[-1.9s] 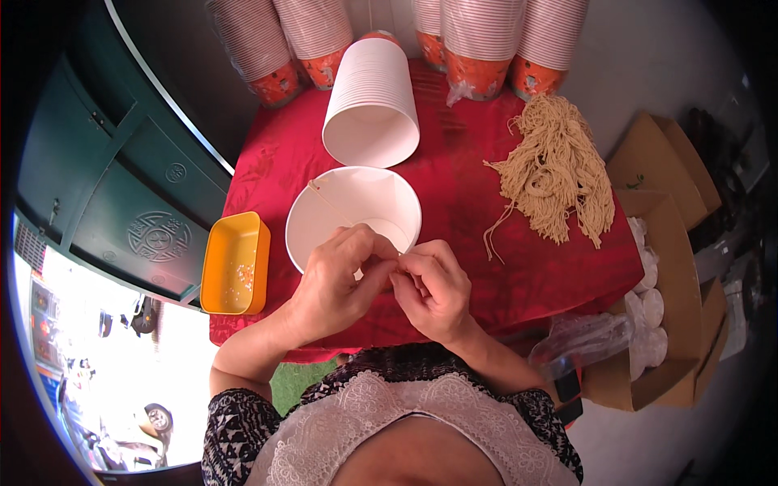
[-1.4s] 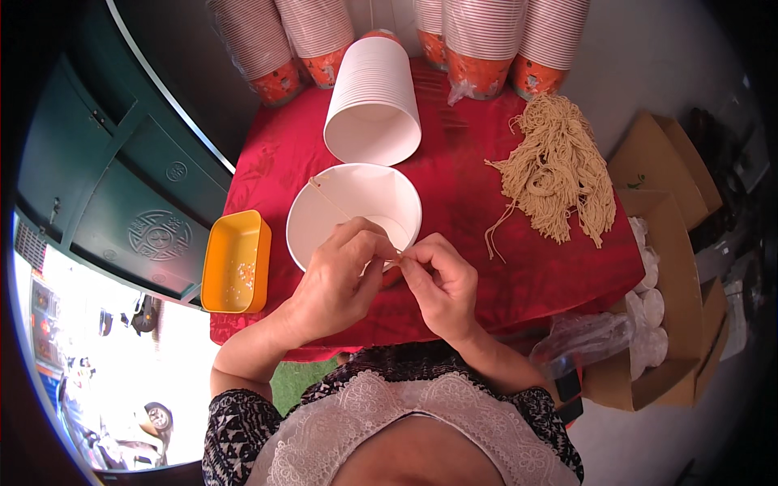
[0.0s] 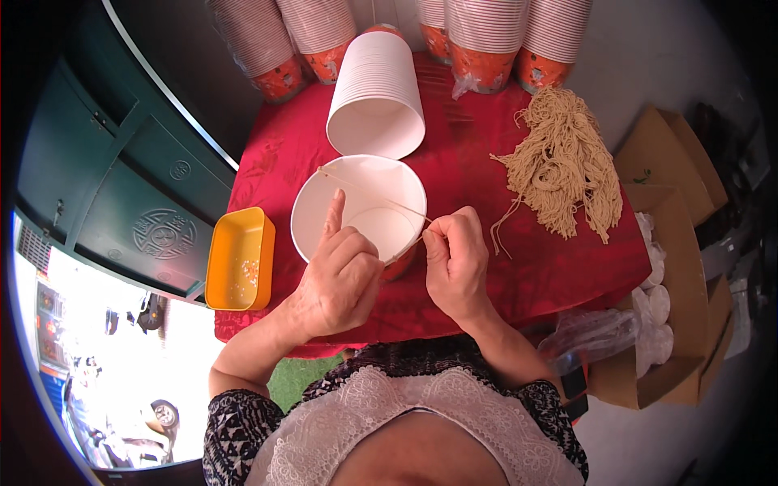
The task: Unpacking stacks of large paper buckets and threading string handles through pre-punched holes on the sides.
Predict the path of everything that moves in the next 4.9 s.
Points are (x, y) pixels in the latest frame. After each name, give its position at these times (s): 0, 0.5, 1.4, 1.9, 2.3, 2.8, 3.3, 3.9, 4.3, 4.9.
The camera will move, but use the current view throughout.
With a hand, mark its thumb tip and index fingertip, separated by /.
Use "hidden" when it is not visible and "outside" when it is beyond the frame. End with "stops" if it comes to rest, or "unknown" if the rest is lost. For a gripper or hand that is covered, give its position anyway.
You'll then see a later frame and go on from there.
orange paper bucket: (360, 215) (363, 221) (201, 151) (267, 142) (275, 142) stops
orange paper bucket: (376, 124) (376, 124) (376, 124) (376, 124) (376, 124) (376, 124) (381, 127) (395, 128) (403, 136) (371, 144)
tan string handle: (378, 197) (390, 200) hidden hidden hidden (249, 188) stops
left hand: (373, 265)/(371, 273) (313, 268)/(305, 254) (191, 166)/(189, 165) (260, 139)/(255, 137) (277, 127)/(272, 127) (317, 150)/(315, 143) (346, 146)/(344, 151) (356, 148)/(352, 146) (361, 157)/(352, 137) (319, 159)/(324, 136)
right hand: (430, 229)/(437, 232) (410, 255)/(413, 241) (397, 213)/(396, 190) (406, 213)/(405, 209) (406, 214)/(406, 213) (418, 168)/(423, 158) (426, 120)/(435, 119) (444, 128)/(448, 125) (450, 139)/(448, 126) (429, 173)/(417, 156)

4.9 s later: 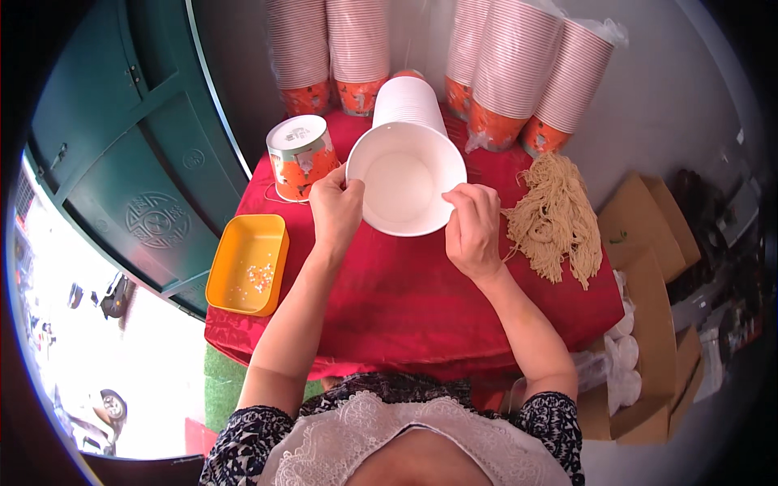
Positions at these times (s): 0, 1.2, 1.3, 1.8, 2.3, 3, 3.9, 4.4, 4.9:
orange paper bucket: (406, 179) (413, 203) (418, 203) (426, 206) (427, 209) (389, 220) (401, 225) stops
tan string handle: hidden hidden hidden hidden hidden (498, 261) (492, 272) (493, 265) (480, 267)
left hand: (353, 182)/(360, 163) (407, 255)/(404, 246) (409, 257)/(405, 246) (404, 258)/(398, 250) (400, 261)/(397, 252) (233, 267)/(232, 265) (304, 277)/(309, 286) (397, 326)/(394, 318) (416, 314)/(422, 289)
right hand: (452, 213)/(447, 197) (417, 261)/(426, 248) (414, 266)/(424, 255) (408, 274)/(415, 261) (408, 275)/(412, 262) (394, 283)/(390, 267) (501, 297)/(508, 297) (437, 319)/(448, 316) (430, 307)/(424, 284)

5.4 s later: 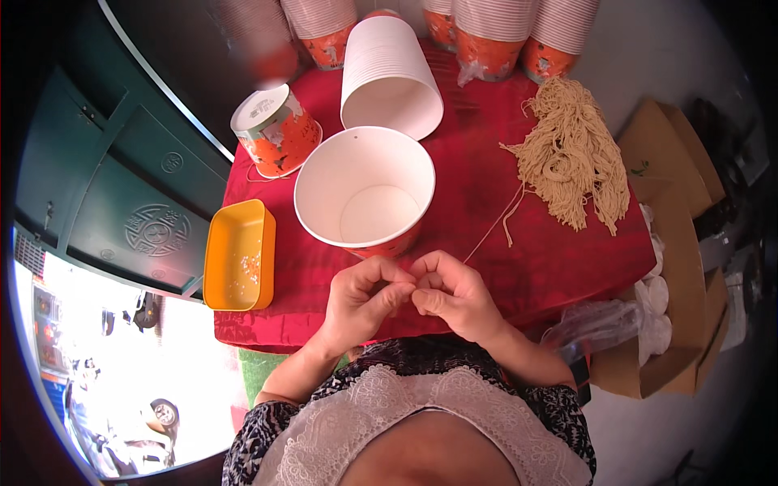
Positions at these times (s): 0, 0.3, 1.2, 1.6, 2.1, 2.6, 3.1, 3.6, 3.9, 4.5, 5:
tan string handle: (479, 244) (476, 256) (490, 242) (489, 243) (488, 239) (492, 236) (494, 238) (493, 239) (492, 239) (491, 239) (437, 236)
left hand: (407, 289)/(408, 288) (391, 282)/(382, 284) (365, 269)/(361, 251) (352, 269)/(337, 240) (365, 243)/(386, 216) (394, 241)/(396, 234) (395, 241)/(385, 249) (391, 221)/(397, 213) (396, 234)/(401, 225) (411, 238)/(392, 250) (422, 230)/(418, 236)
right hand: (416, 292)/(409, 277) (409, 293)/(414, 296) (433, 280)/(446, 284) (430, 273)/(443, 279) (421, 261)/(431, 263) (418, 253)/(425, 253) (414, 252)/(418, 251) (414, 252)/(418, 250) unknown

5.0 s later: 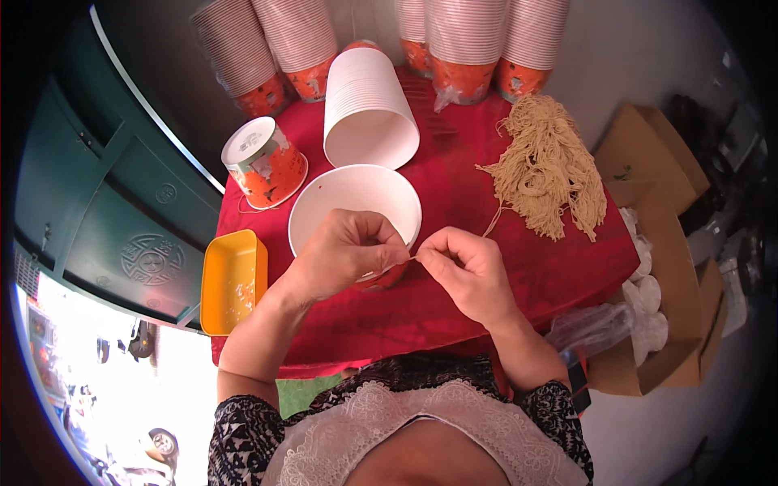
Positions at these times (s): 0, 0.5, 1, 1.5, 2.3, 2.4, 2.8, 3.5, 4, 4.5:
tan string handle: (416, 256) (410, 246) (409, 235) (406, 237) (403, 235) (397, 240) (398, 248) (460, 249) (460, 265) (423, 261)
left hand: (403, 252)/(399, 257) (405, 252)/(397, 256) (402, 248)/(399, 250) (403, 242)/(398, 244) (390, 251)/(388, 243) (387, 252)/(382, 243) (388, 253)/(384, 247) (362, 237)/(364, 242) (354, 233)/(354, 236) (365, 235)/(367, 235)
right hand: (422, 255)/(422, 259) (423, 237)/(412, 244) (414, 247)/(414, 235) (413, 254)/(418, 249) (412, 238)/(403, 223) (411, 239)/(399, 222) (406, 242)/(396, 233) (396, 262)/(400, 250) (391, 289)/(396, 282) (438, 280)/(444, 269)

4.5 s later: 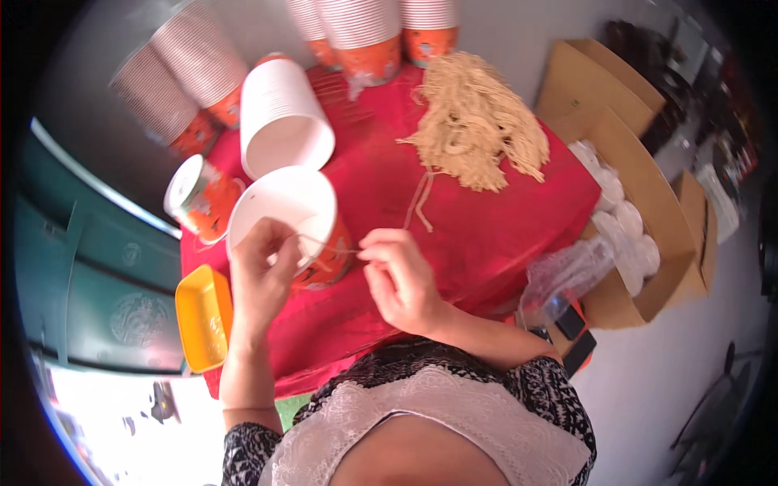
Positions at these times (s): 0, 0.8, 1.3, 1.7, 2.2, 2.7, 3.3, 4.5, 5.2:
tan string handle: (350, 252) (386, 242) (381, 245) (382, 233) (386, 227) (383, 224) (379, 232) (339, 268) (387, 261)
left hand: (291, 243)/(292, 242) (286, 252)/(284, 250) (296, 268)/(290, 263) (305, 277)/(299, 269) (319, 277)/(311, 271) (316, 273)/(310, 267) (306, 265)/(302, 261) (275, 254)/(278, 259) (304, 304)/(311, 288)
right hand: (371, 266)/(369, 254) (325, 269)/(324, 263) (319, 266)/(318, 259) (328, 260)/(326, 256) (337, 255)/(338, 251) (334, 261)/(331, 252) (323, 265)/(322, 262) (345, 265)/(358, 267) (435, 327)/(444, 335)

